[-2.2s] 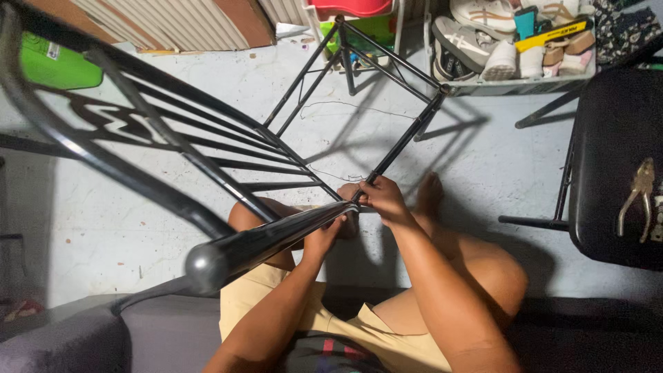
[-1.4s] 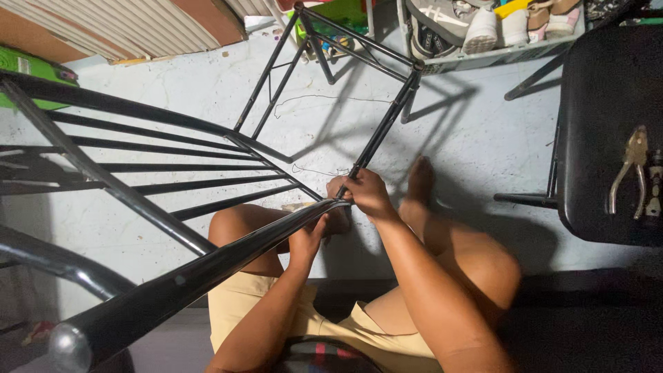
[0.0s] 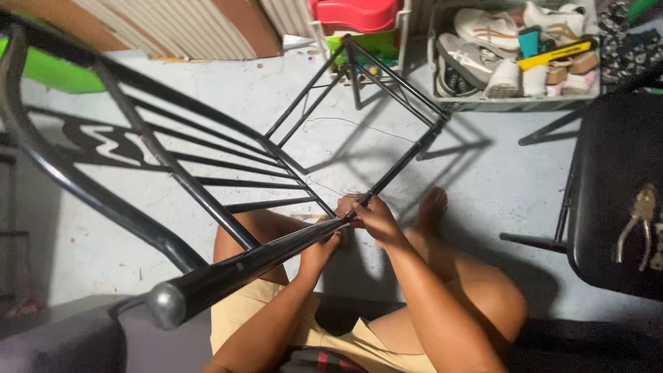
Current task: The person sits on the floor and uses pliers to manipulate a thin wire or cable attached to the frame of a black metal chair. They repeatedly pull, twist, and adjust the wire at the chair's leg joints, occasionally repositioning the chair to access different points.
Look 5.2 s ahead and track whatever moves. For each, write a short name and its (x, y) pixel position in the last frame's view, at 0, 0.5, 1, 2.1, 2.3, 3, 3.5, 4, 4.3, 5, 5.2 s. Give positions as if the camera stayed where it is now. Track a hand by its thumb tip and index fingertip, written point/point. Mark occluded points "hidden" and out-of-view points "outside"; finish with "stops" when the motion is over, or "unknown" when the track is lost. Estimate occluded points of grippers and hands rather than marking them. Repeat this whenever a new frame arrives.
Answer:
black metal chair frame: (290, 174) (284, 171) (289, 174) (294, 179) (294, 179) (297, 178) (303, 178) (304, 180) (305, 179) (280, 224) (282, 217)
left hand: (337, 234)/(334, 226) (328, 236)/(329, 233) (326, 232)/(327, 229) (334, 232)/(330, 228) (337, 234)/(331, 230) (343, 230)/(346, 219) (343, 233)/(345, 220) (344, 232)/(346, 221) (344, 235)/(346, 226) (352, 238)/(349, 233) (368, 224)/(360, 216)
right hand: (353, 202)/(344, 208) (347, 209)/(345, 213) (354, 208)/(352, 214) (358, 209)/(356, 211) (368, 209)/(368, 215) (366, 208)/(368, 211) (365, 206)/(365, 206) (364, 210)/(363, 208) (362, 211)/(361, 216) (352, 214)/(352, 206) (357, 196)/(358, 190)

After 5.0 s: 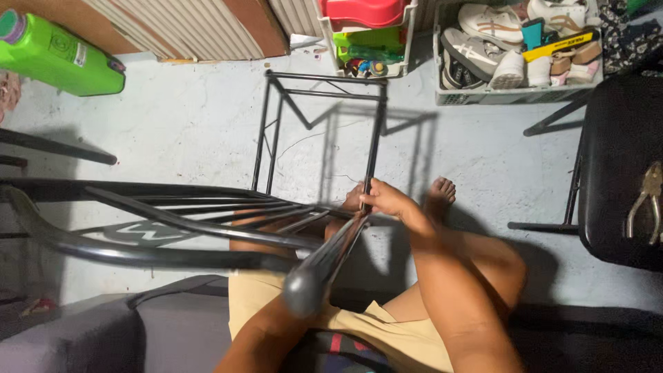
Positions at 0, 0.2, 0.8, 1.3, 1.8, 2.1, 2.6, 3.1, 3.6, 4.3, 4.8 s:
black metal chair frame: (290, 205) (293, 199) (307, 171) (310, 186) (315, 188) (313, 194) (324, 183) (325, 200) (326, 203) (322, 207) (319, 199)
small black and white screwdriver: hidden outside outside outside outside (529, 243) (391, 232) (386, 237) (388, 256) (379, 249) (373, 244)
left hand: (360, 220)/(356, 215) (374, 207)/(366, 200) (384, 197)/(380, 186) (385, 194)/(380, 181) (383, 190)/(381, 180) (384, 196)/(386, 186) (386, 202)/(388, 198) (373, 171)/(384, 169) (394, 179)/(397, 191) (388, 186)/(391, 197) (387, 179)/(390, 192)
right hand: (361, 196)/(360, 189) (368, 177)/(368, 172) (402, 171)/(402, 168) (593, 203)/(613, 199) (662, 226)/outside (545, 229)/(556, 222) (392, 239)/(397, 231) (387, 242)/(392, 234) (393, 252)/(395, 248) (377, 245)/(379, 226) (377, 243)/(377, 239)

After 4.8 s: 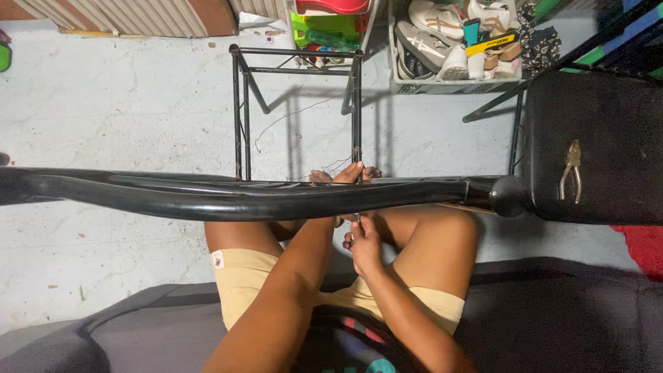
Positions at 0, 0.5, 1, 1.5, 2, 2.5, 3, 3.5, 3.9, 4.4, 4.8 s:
black metal chair frame: (295, 189) (298, 193) (294, 194) (294, 193) (294, 191) (296, 194) (296, 194) (295, 195) (293, 193) (291, 191) (286, 227)
small black and white screwdriver: (358, 223) (364, 226) (361, 229) (361, 230) (361, 231) (362, 235) (362, 235) (361, 237) (357, 232) (362, 216) (364, 214)
left hand: (361, 162)/(364, 174) (363, 165)/(368, 176) (360, 167)/(368, 178) (360, 166)/(368, 178) (359, 168)/(365, 181) (362, 168)/(366, 179) (362, 167)/(367, 179) (361, 166)/(368, 177) (361, 170)/(367, 178) (347, 347)/(338, 300) (425, 204)/(347, 193)
right hand: (355, 224)/(354, 221) (359, 220)/(358, 221) (362, 218)/(359, 218) (363, 216)/(358, 218) (364, 217)/(359, 220) (365, 221)/(362, 220) (364, 220)/(361, 221) (365, 218)/(361, 219) (359, 217)/(360, 216) (358, 215)/(363, 212) (360, 208)/(362, 210)

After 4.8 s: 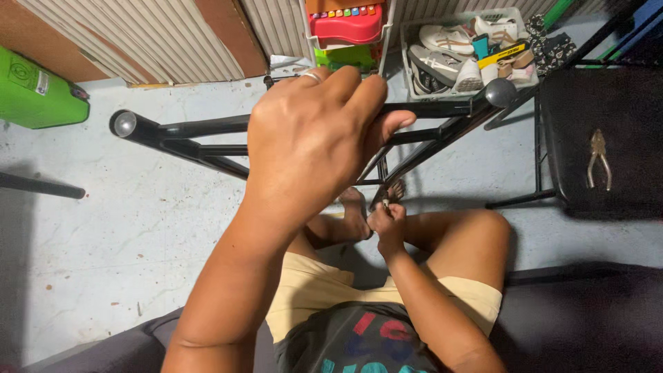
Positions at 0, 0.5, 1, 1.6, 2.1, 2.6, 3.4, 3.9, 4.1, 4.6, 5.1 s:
black metal chair frame: (321, 140) (340, 160) (327, 160) (321, 154) (311, 165) (308, 168) stops
left hand: (416, 113)/(361, 112) (405, 135)/(351, 129) (399, 132)/(346, 125) (380, 185)/(380, 175) (382, 143)/(376, 135) (386, 146)/(378, 138) (385, 149)/(377, 140) (386, 150)/(378, 141) stops

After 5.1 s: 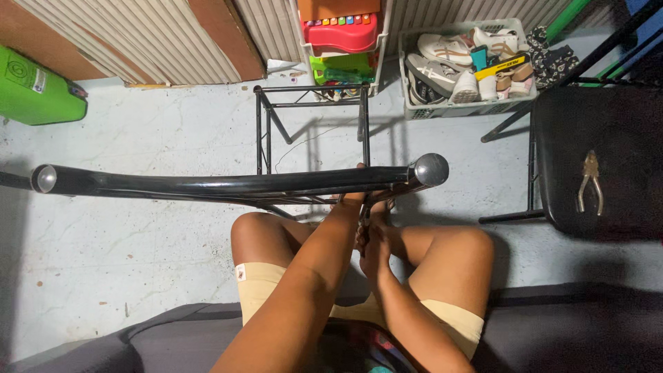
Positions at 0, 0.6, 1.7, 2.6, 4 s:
black metal chair frame: (295, 184) (293, 181) (292, 181) (291, 183) (302, 170)
small black and white screwdriver: (365, 228) (364, 229) (370, 228) (372, 229) (369, 253)
left hand: (379, 172)/(370, 161) (380, 171)/(370, 160) (376, 176)/(371, 171) (379, 180)/(368, 170) (370, 162)/(369, 158)

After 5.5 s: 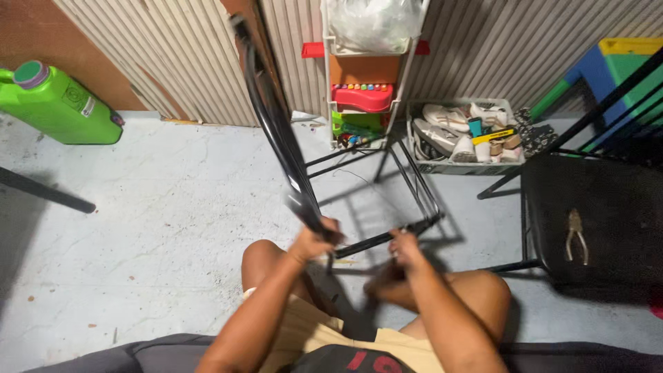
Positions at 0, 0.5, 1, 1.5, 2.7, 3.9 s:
black metal chair frame: (316, 181) (306, 189) (301, 186) (303, 186) (304, 186) (351, 154)
small black and white screwdriver: (399, 247) (373, 283) (380, 244) (388, 241) (428, 190) (429, 231)
thin metal wire: (368, 184) (368, 184) (368, 184) (372, 248) (393, 224) hidden
left hand: (334, 246)/(335, 234) (257, 180)/(251, 189) (253, 179)/(246, 189) (256, 180)/(250, 188) (370, 272)/(361, 266) (316, 236)/(317, 231)
right hand: (390, 226)/(393, 231) (358, 276)/(359, 279) (368, 235)/(368, 233) (378, 227)/(379, 221) (414, 186)/(413, 186) (416, 228)/(416, 231)

